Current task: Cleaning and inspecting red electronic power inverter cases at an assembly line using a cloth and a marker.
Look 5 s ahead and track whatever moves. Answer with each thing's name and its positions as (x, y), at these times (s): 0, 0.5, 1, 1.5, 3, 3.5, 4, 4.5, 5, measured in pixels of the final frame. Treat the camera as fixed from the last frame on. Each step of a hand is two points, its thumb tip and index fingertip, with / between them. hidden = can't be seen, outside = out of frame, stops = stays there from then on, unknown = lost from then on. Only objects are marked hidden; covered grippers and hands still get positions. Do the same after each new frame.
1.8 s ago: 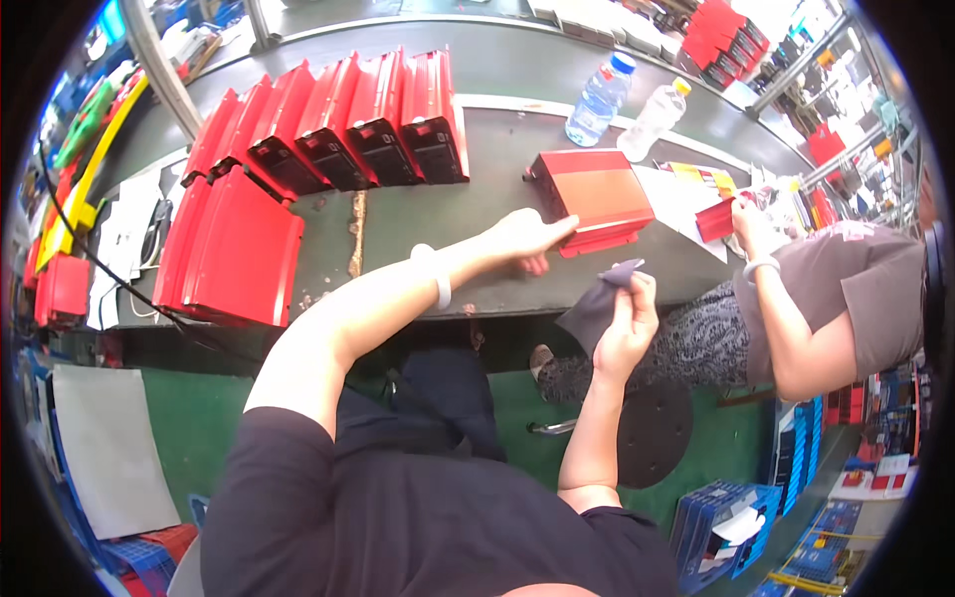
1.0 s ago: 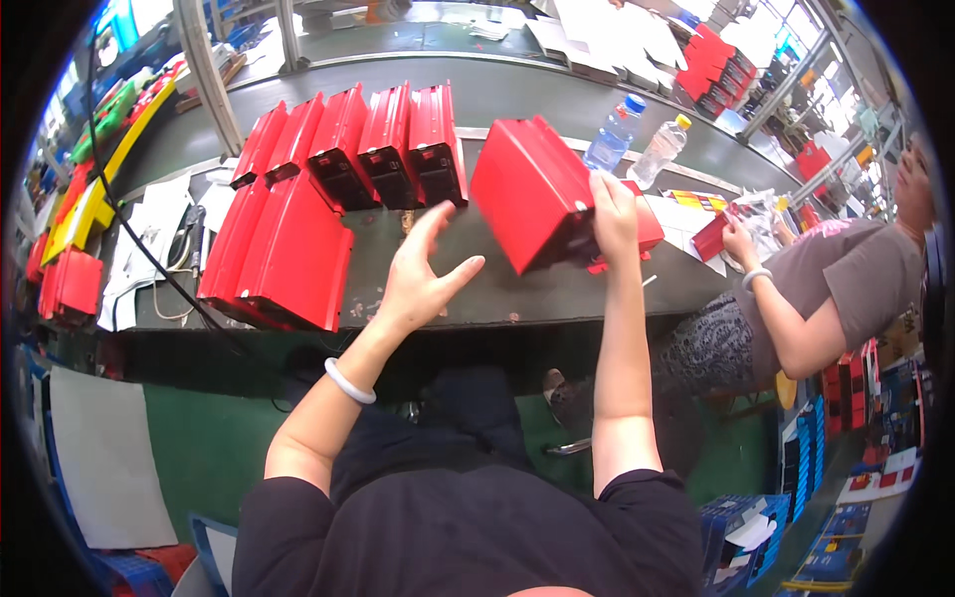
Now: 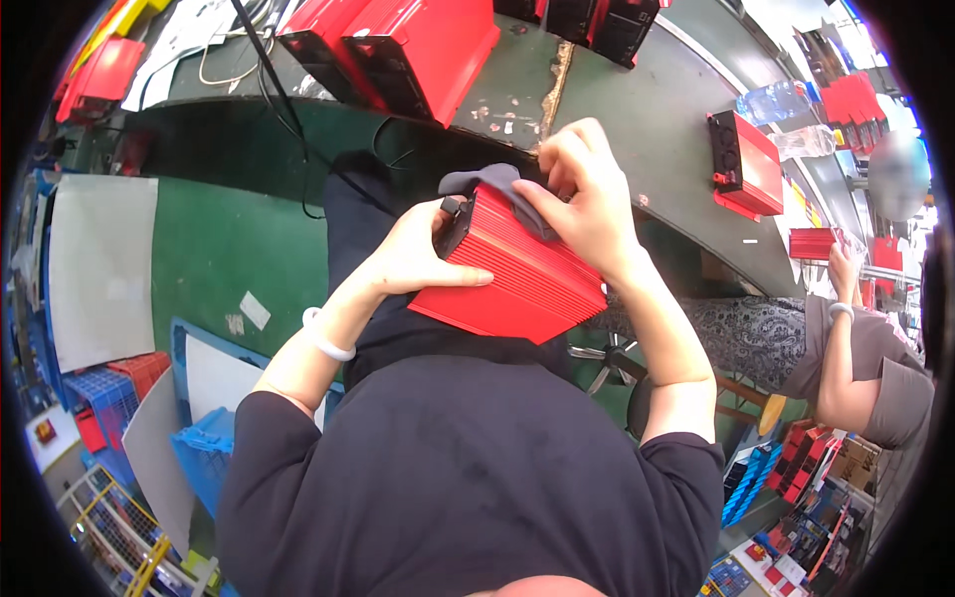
dark gray cloth: (504, 191) (511, 187) (461, 182) (522, 226) (643, 223) (663, 216) (496, 280) (587, 239) (562, 313)
red power inverter: (510, 272) (493, 282) (490, 281) (472, 289) (559, 180) (578, 169) (602, 136) stops
left hand: (490, 277)/(490, 220) (482, 287)/(473, 240) (485, 281)/(478, 228) (440, 291)/(442, 246) (480, 124)/(505, 131) (503, 113)/(526, 122) (525, 87)/(547, 106) (528, 90)/(555, 110) (511, 81)/(551, 102)
right hand: (526, 187)/(545, 166) (534, 182)/(538, 166) (509, 222)/(487, 212) (568, 272)/(551, 261) (663, 225)/(661, 212) (665, 219)/(670, 206) (524, 293)/(520, 285) (623, 224)/(637, 218) (612, 279)/(617, 271)

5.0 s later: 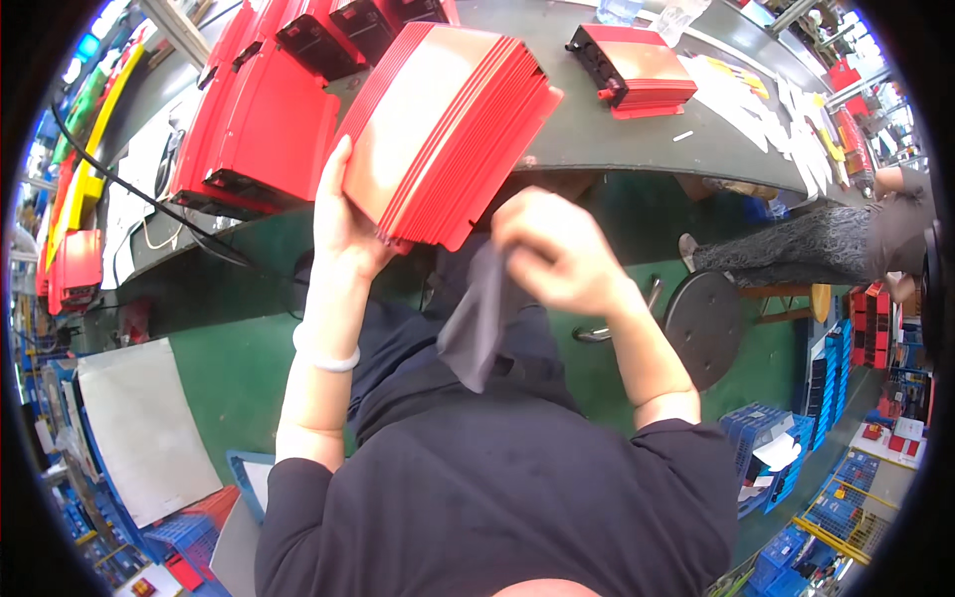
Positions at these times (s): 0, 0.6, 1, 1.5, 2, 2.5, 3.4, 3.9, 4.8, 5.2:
dark gray cloth: (480, 310) (563, 126) (543, 103) (560, 114) (513, 220) (560, 78) (445, 211) (603, 89) (479, 216) (479, 112)
red power inverter: (445, 134) (443, 139) (432, 121) (435, 118) (445, 120) (445, 126) (455, 108) (447, 138) (420, 179) (440, 194)
left hand: (338, 138)/(391, 131) (352, 141)/(404, 133) (337, 131)/(389, 120) (341, 123)/(390, 118) (343, 120)/(391, 116) (348, 123)/(398, 116) (393, 129)/(403, 116) (370, 152)/(372, 130) (305, 164)/(365, 120) (327, 162)/(400, 123)
right hand: (519, 253)/(514, 244) (569, 104)/(575, 87) (548, 114)/(542, 87) (571, 100)/(556, 78) (593, 171)/(592, 170) (565, 112)/(564, 86) (461, 147)/(454, 133) (605, 75)/(606, 71) (490, 210)/(495, 192) (483, 123)/(492, 101)

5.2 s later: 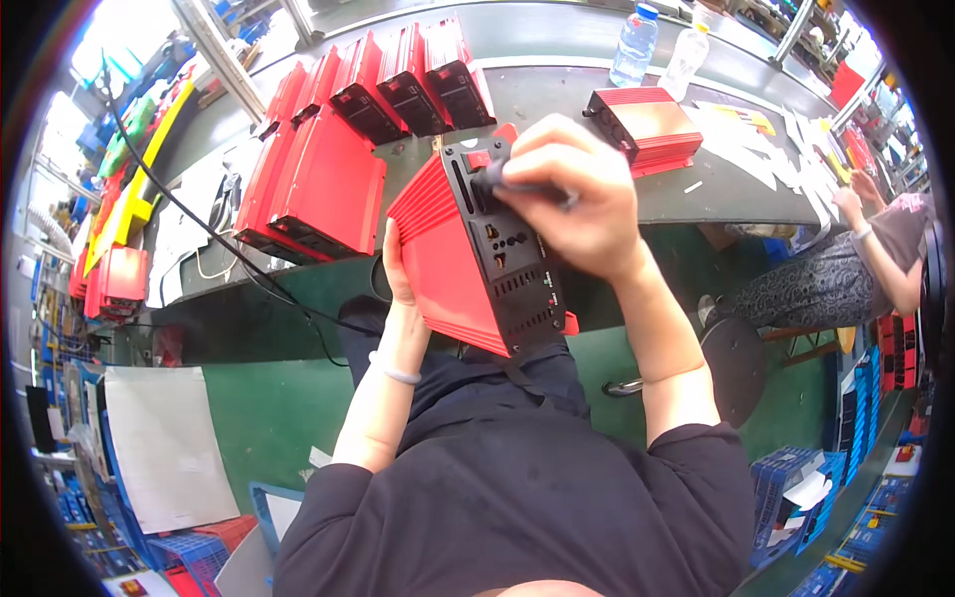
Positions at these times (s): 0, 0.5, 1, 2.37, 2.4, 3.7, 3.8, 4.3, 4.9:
dark gray cloth: (507, 182) (559, 220) hidden (528, 326) (521, 333) (671, 386) (679, 367) (617, 226) (535, 98)
red power inverter: (477, 251) (486, 273) (495, 209) (496, 331) (496, 333) (568, 248) (605, 173) (645, 118) (643, 127)
red power inverter: (457, 76) (457, 76) (457, 76) (457, 76) (457, 76) (457, 76) (457, 76) (457, 76) (486, 68)
left hand: (379, 218)/(442, 187) (391, 223)/(440, 196) (434, 164)/(466, 169) (513, 368)/(484, 274) (513, 366)/(485, 273) (523, 280)/(512, 227) (544, 182)/(532, 160) (629, 108)/(604, 127) (524, 171)/(510, 150)
right hand: (511, 191)/(517, 174) (557, 257)/(562, 243) (605, 186)/(593, 167) (549, 314)/(535, 306) (542, 320)/(527, 310) (697, 371)/(684, 387) (710, 348)/(699, 360) (641, 208)/(626, 212) (490, 43)/(501, 50)

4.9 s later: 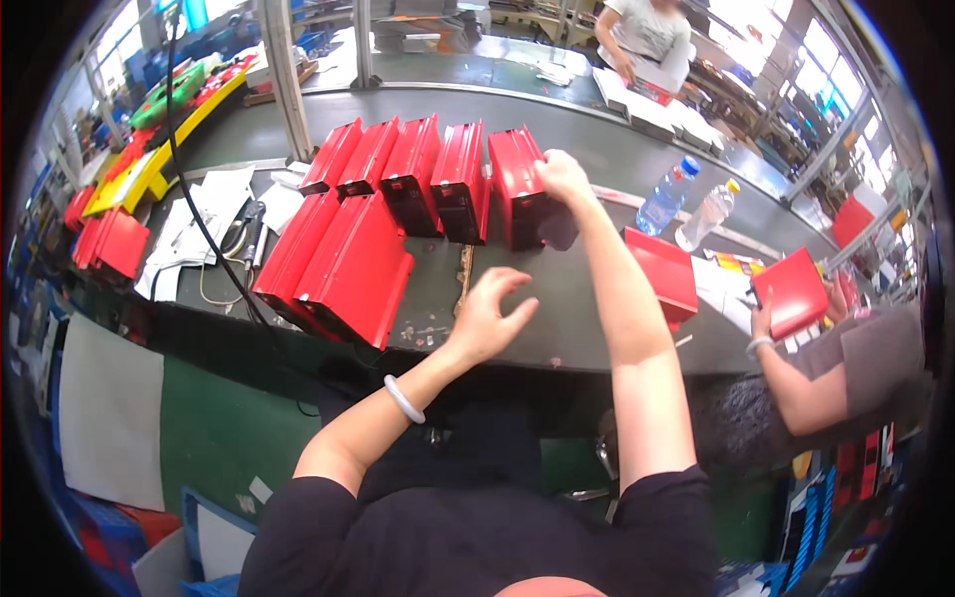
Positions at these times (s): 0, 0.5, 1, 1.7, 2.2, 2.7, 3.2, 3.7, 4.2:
dark gray cloth: (557, 227) (513, 296) (457, 381) (584, 439) (622, 349) (575, 298) (537, 417) (507, 384) (556, 353)
red power inverter: (521, 187) (533, 393) (486, 444) (469, 440) (493, 327) (476, 337) (495, 329) (499, 327) (505, 332)
left hand: (535, 307)/(526, 282) (482, 416)/(495, 338) (458, 455)/(456, 416) (444, 455)/(444, 420) (417, 330)/(456, 319) (418, 320)/(452, 310) (433, 326)/(468, 316) (435, 325)/(471, 322) (442, 323)/(479, 328)
right hand: (533, 164)/(539, 171) (583, 357)/(570, 356) (472, 402)/(466, 397) (577, 443)/(573, 442) (645, 339)/(650, 324) (564, 328)/(572, 299) (576, 403)/(560, 399) (531, 390)/(530, 383) (581, 346)/(580, 336)

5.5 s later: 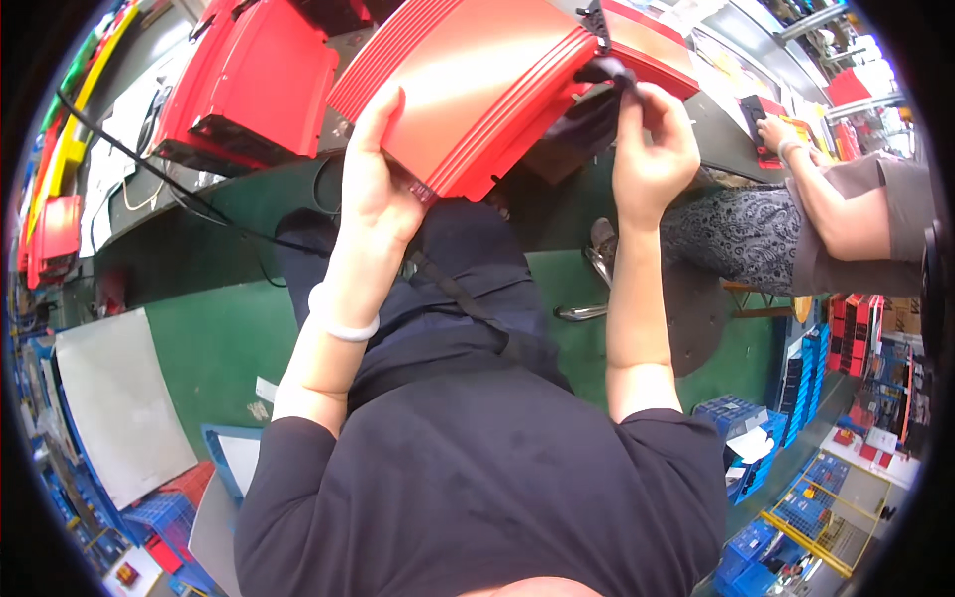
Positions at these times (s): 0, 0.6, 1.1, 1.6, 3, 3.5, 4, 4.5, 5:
dark gray cloth: (585, 116) (459, 276) (523, 118) (602, 190) (560, 205) (462, 201) (462, 203) (575, 191) (506, 227)
red power inverter: (463, 93) (470, 105) (458, 126) (443, 163) (443, 228) (454, 254) (438, 243) (467, 232) (455, 233)
left hand: (388, 87)/(420, 81) (423, 129)/(407, 103) (445, 152)/(412, 127) (356, 187)/(391, 157) (366, 234)/(394, 177) (463, 252)/(457, 205) (401, 157)/(450, 198) (452, 275)/(442, 202) (436, 255)/(417, 202)
right hand: (620, 97)/(620, 91) (489, 226)/(486, 218) (517, 154)/(515, 144) (663, 188)/(672, 157) (578, 174)/(570, 176) (482, 222)/(481, 210) (479, 238)/(466, 219) (588, 172)/(577, 170) (526, 234)/(512, 226)

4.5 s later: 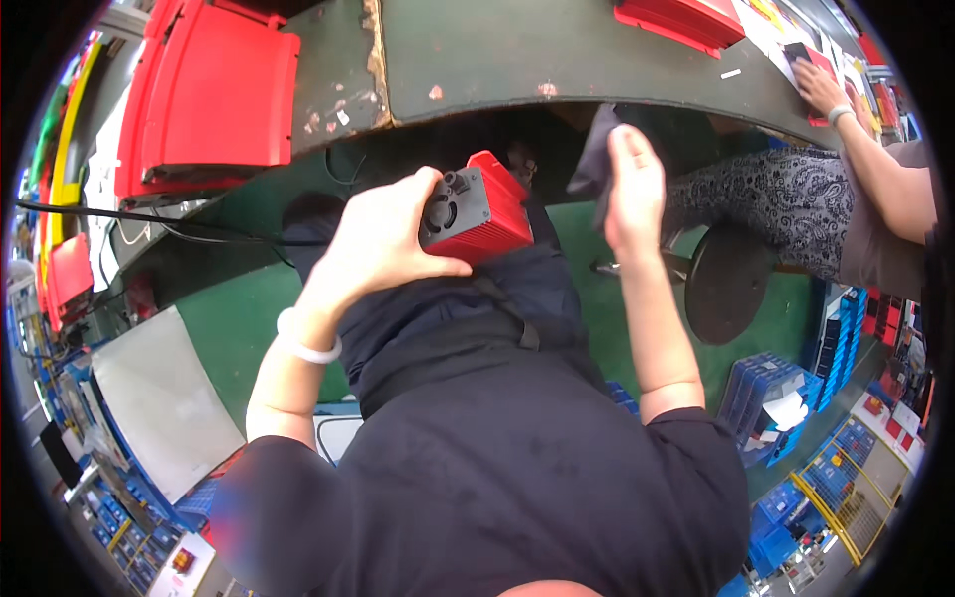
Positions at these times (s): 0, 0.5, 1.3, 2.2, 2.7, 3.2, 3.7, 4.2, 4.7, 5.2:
dark gray cloth: (595, 157) (523, 196) (507, 184) (640, 63) outside outside (564, 6) (551, 131) (550, 206) (484, 175)
red power inverter: (475, 213) (460, 215) (453, 207) (465, 23) outside (621, 9) stops
red power inverter: outside outside outside outside outside outside outside (502, 239) (503, 254) (513, 256)
left hand: (459, 267)/(439, 187) (441, 245)/(413, 188) (439, 253)/(412, 196) (371, 20)/(366, 15) outside (490, 29)/(475, 9) (386, 87)/(288, 27) (488, 254)/(457, 193) (486, 269)/(456, 210) (489, 276)/(455, 214)
right hand: (610, 133)/(596, 131) (546, 202)/(530, 194) (528, 211)/(509, 201) outside outside outside outside (587, 116)/(554, 54) (548, 200)/(546, 180) (508, 172)/(488, 151)

